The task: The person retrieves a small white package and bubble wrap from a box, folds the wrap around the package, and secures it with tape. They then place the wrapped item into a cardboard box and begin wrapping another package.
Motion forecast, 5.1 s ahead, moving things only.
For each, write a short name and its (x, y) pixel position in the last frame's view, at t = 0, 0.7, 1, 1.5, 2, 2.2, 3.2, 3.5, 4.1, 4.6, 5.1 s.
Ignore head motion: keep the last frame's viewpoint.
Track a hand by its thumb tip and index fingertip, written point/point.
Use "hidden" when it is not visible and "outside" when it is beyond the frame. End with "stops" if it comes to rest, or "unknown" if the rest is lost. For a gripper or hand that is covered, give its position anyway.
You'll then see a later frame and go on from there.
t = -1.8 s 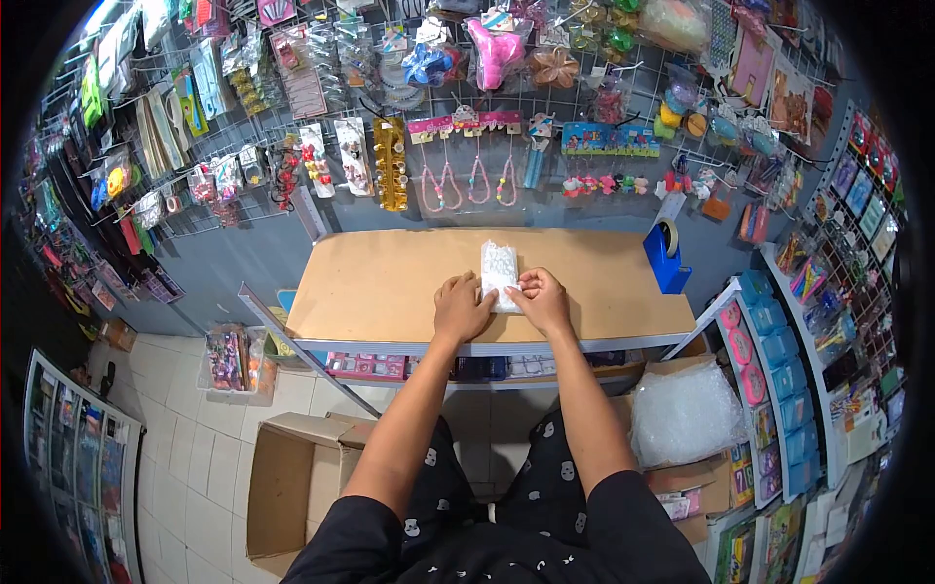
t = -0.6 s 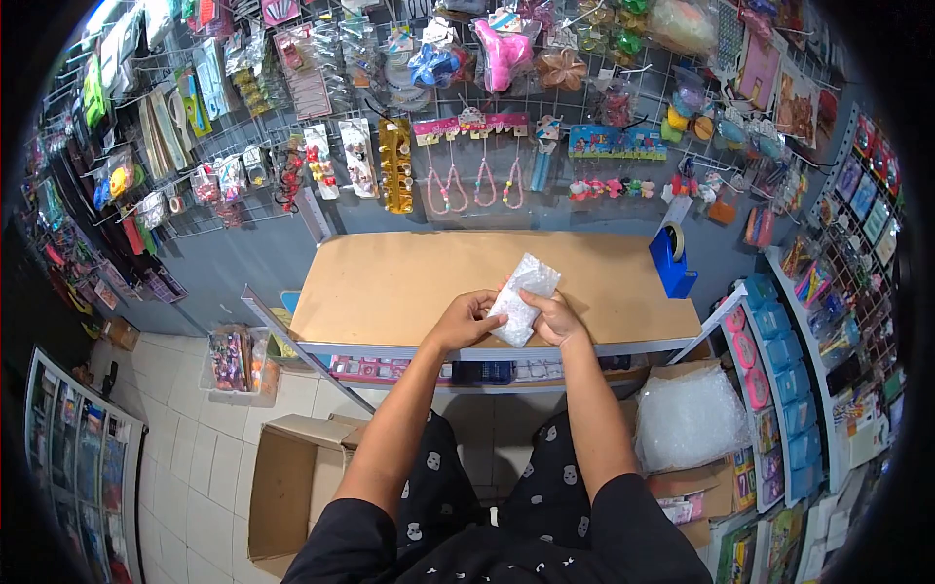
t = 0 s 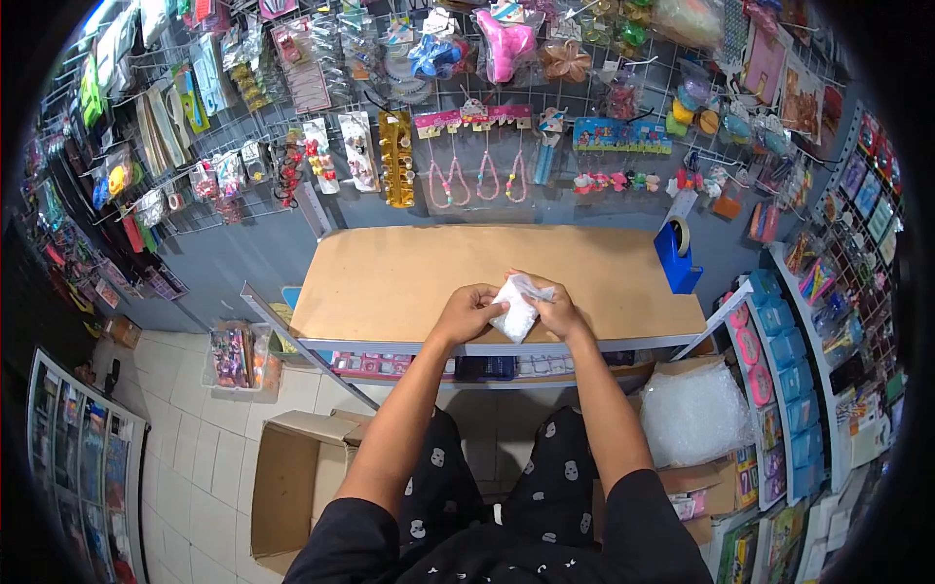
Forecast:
bubble-wrapped white package: (517, 308) (511, 307) (506, 304) (508, 307) (506, 309) (507, 308) (506, 310) (505, 318) (510, 308) (508, 311) (507, 329)
left hand: (506, 305)/(508, 300) (498, 298)/(496, 282) (498, 307)/(498, 284) (499, 303)/(495, 292) (495, 309)/(493, 298) (496, 310)/(497, 299) (494, 317)/(500, 308) (499, 343)/(498, 319) (505, 297)/(501, 290) (500, 299)/(498, 296) (503, 344)/(506, 312)
right hand: (517, 297)/(510, 271) (507, 312)/(499, 278) (511, 305)/(518, 277) (519, 306)/(517, 293) (516, 309)/(515, 302) (516, 309)/(516, 303) (520, 313)/(516, 306) (515, 347)/(513, 321) (512, 292)/(515, 281) (510, 295)/(508, 274) (514, 354)/(510, 308)

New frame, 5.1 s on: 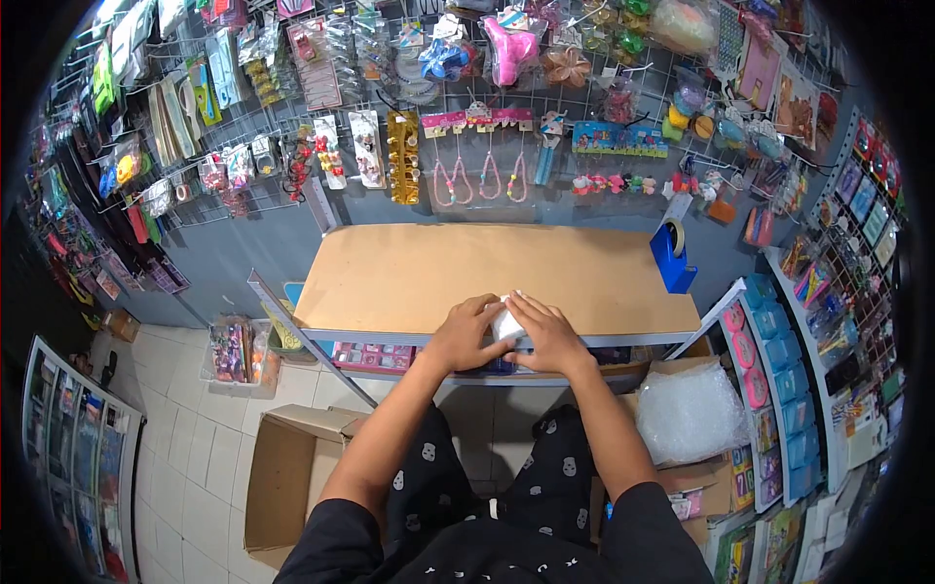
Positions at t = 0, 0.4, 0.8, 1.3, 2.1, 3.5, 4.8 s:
bubble-wrapped white package: (507, 321) (515, 316) (514, 299) stops
left hand: (503, 335)/(505, 304) (500, 332)/(502, 313) (506, 309)/(498, 272) (503, 301)/(502, 292) stops
right hand: (513, 345)/(510, 301) (524, 332)/(517, 298) (515, 293)/(520, 278) (520, 303)/(522, 288) (541, 301)/(541, 287) (684, 260)/(683, 264) (693, 262)/(696, 263)

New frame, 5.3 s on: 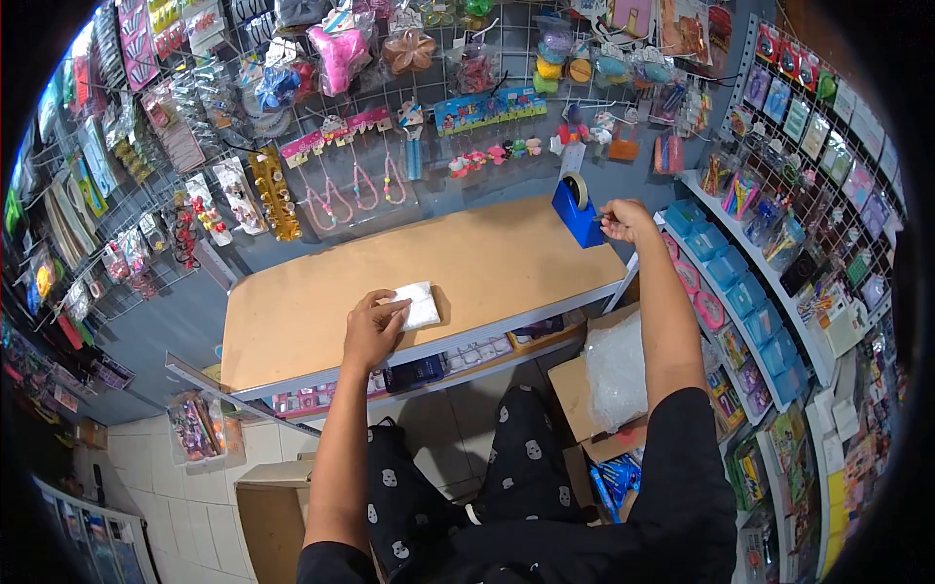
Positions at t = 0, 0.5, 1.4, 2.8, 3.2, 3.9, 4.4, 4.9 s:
right hand: (599, 207)/(604, 209) (607, 215)/(605, 217) (599, 224)/(604, 230) (453, 301)/(450, 289) (413, 302)/(419, 278) (412, 303)/(426, 281) (414, 303)/(426, 284) (446, 286)/(434, 297)

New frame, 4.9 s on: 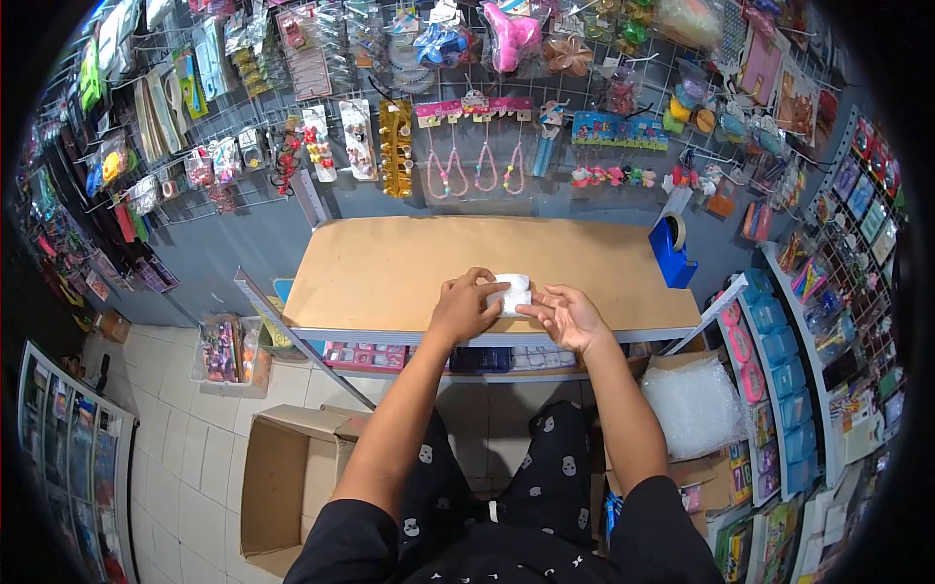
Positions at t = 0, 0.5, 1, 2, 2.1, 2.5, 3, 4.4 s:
bubble-wrapped white package: (508, 295) (514, 297) (516, 297) (521, 301) (515, 309) (437, 393) (284, 487) (305, 543)
left hand: (497, 304)/(506, 287) (498, 305)/(508, 292) (495, 311)/(508, 299) (506, 304)/(506, 299) (502, 298)/(501, 294) (457, 375)/(460, 367) (299, 477)/(303, 476) (470, 349)/(465, 322)
right hand: (547, 285)/(530, 292) (525, 301)/(519, 286) (523, 303)/(518, 294) (518, 299)/(516, 291) (527, 292)/(519, 285) (527, 296)/(524, 291) (525, 303)/(528, 298) (516, 313)/(518, 310)

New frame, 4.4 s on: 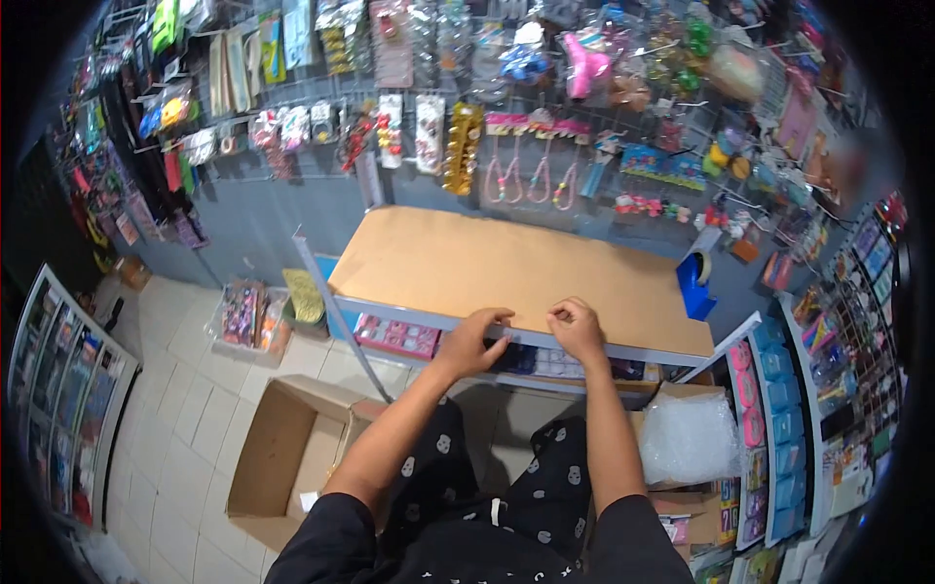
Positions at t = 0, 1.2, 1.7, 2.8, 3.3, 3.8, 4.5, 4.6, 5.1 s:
small white packet with purple print: hidden hidden hidden (665, 529) (665, 529) (667, 529) (672, 525) (670, 521) (597, 468)
left hand: (507, 339)/(507, 313) (517, 297)/(509, 294) (517, 297)/(508, 290) (512, 293)/(505, 288) (508, 292)/(503, 287) (509, 293)/(503, 288) (518, 296)/(511, 291) stops
right hand: (550, 316)/(553, 313) (571, 303)/(573, 306) (571, 320)/(571, 321) (650, 535)/(651, 535) (635, 534)/(645, 531) (636, 529)/(648, 527) (657, 528)/(668, 529) (656, 527)/(667, 526) (608, 479)/(612, 475)

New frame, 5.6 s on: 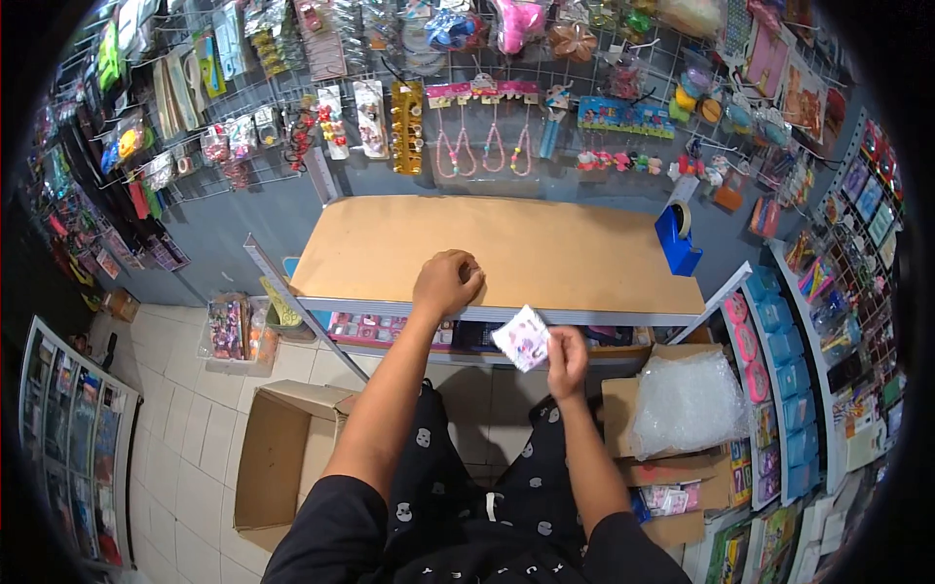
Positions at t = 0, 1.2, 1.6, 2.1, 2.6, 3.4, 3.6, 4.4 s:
small white packet with purple print: (523, 339) (539, 253) (546, 257) stops
left hand: (480, 273)/(471, 269) (486, 275)/(473, 250) (482, 274)/(471, 252) (482, 275)/(469, 252) (482, 276)/(468, 254) (480, 273)/(469, 253) (478, 272)/(469, 253) (570, 321)/(572, 313)
right hand: (551, 339)/(550, 333) (536, 273)/(543, 249) (531, 270)/(552, 254) (533, 273)/(552, 253) (532, 276)/(552, 256) (543, 292)/(562, 277) (570, 364)/(579, 357) (673, 410)/(683, 405)

